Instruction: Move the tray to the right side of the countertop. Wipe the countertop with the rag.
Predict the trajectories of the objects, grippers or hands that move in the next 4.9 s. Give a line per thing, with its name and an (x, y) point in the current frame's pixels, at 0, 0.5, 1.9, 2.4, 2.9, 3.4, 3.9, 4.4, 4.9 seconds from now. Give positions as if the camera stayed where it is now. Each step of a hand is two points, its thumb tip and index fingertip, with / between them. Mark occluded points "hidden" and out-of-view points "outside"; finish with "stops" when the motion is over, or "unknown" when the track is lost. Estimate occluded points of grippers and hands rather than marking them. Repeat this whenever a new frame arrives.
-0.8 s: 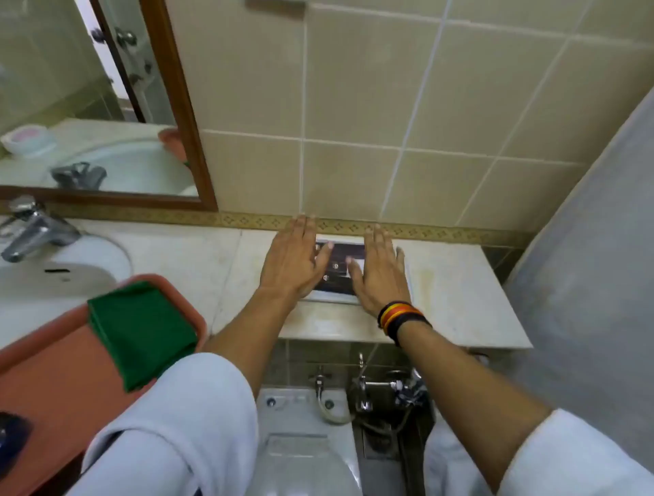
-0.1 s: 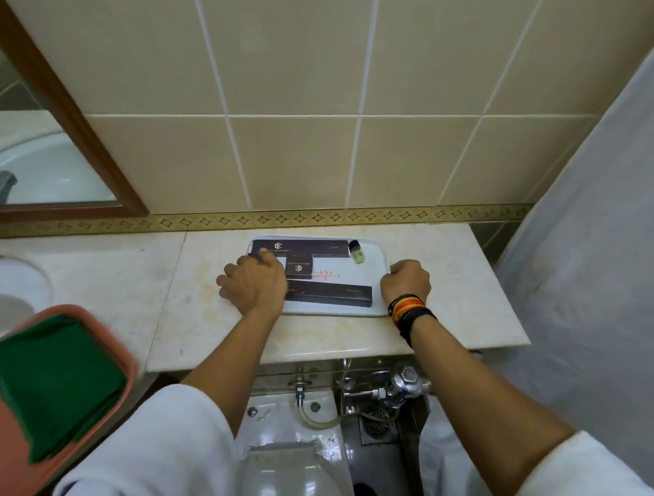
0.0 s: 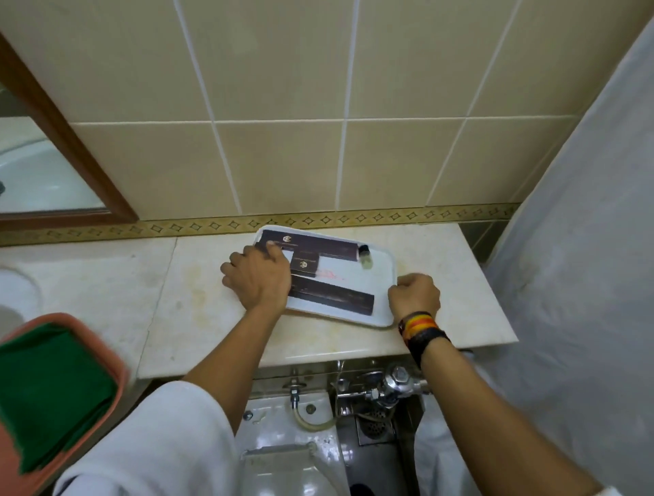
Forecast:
white tray with toiletries: (325, 276) (474, 291) (465, 281) stops
green rag: (51, 393) hidden (52, 396) (53, 392) (261, 337) (336, 324) (378, 256) (333, 276) (250, 322)
left hand: (265, 244)/(251, 259) (441, 221)/(428, 220) (6, 361)/outside (18, 381)/(24, 373) (242, 312)/(246, 305) (280, 309)/(285, 279) (308, 316)/(308, 285) (318, 302)/(318, 266) (264, 300)/(241, 282)
right hand: (401, 292)/(396, 291) (486, 360)/(494, 361) (80, 362)/(96, 315) (56, 396)/(61, 382) (277, 356)/(277, 329) (322, 344)/(341, 314) (361, 253)/(378, 235) (373, 273)/(375, 264) (369, 272)/(373, 264)

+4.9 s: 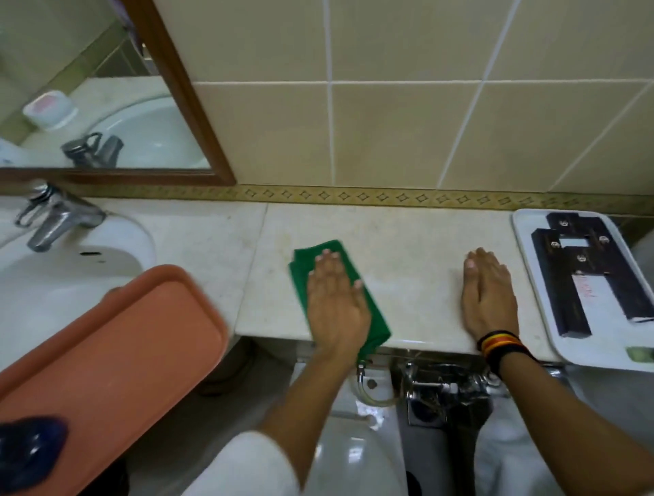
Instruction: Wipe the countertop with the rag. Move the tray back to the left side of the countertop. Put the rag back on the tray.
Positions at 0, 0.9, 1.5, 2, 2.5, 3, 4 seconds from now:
white tray with toiletries: (593, 287) (593, 287) (593, 287) (614, 296) (497, 274) (406, 265) (389, 283)
green rag: (337, 299) (277, 247) (260, 252) (260, 252) (260, 252) (260, 247) (168, 319)
left hand: (354, 280)/(329, 258) (293, 234)/(280, 212) (345, 220)/(342, 196) (553, 222)/(531, 215) (404, 228)/(397, 247) (278, 236)/(283, 237) (121, 296)/(114, 289)
right hand: (472, 263)/(472, 254) (466, 265)/(467, 255) (557, 329)/(572, 331) (612, 368)/(639, 366) (566, 324)/(564, 309) (469, 269)/(486, 249) (176, 331)/(170, 320)

